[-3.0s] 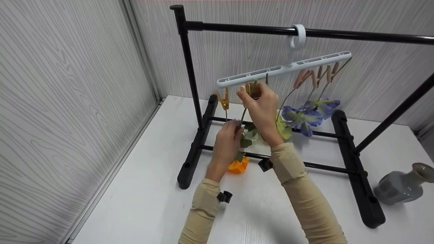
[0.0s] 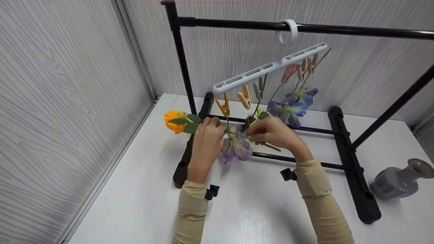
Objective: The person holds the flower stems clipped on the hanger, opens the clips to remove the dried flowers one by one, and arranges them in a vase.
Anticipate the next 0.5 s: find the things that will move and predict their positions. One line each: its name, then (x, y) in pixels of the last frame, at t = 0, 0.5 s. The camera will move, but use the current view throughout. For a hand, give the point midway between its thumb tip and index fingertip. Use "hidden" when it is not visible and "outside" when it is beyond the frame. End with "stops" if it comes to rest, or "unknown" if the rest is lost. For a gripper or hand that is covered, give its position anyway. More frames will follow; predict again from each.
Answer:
orange rose with leafy stem: (200, 126) (211, 127)
right hand: (246, 134) (248, 151)

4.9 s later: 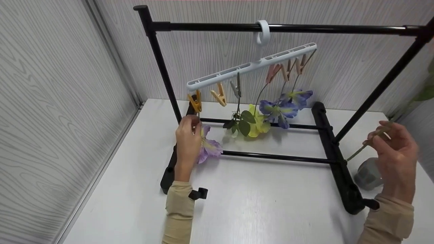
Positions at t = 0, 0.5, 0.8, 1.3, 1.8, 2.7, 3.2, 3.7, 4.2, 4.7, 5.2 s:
orange rose with leafy stem: (414, 105) (417, 127) (423, 140) (423, 147) (430, 136) (433, 134) (430, 132) stops
right hand: (370, 128) (397, 129) (416, 131) (425, 137) (412, 137) (416, 136) (400, 130) (379, 123) (370, 118) (347, 118) (328, 118)

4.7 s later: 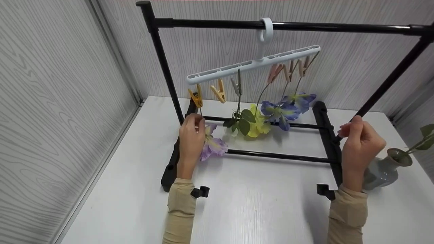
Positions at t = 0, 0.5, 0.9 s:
lilac iris flower: (211, 139) (205, 135) (222, 134)
left hand: (201, 115) (193, 114) (219, 116)
right hand: (347, 120) (328, 119) (327, 118)

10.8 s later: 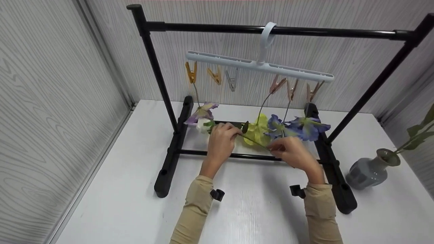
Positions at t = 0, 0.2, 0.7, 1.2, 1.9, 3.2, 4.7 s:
white rose with leafy stem: (236, 131) (237, 131) (236, 131) (235, 131) (234, 128) (258, 110) (323, 96)
left hand: (237, 130) (238, 130) (237, 130) (234, 129) (232, 125) (229, 118) (230, 121)
right hand: (267, 147) (264, 150) (263, 154) (256, 153) (247, 149) (271, 138) (322, 135)

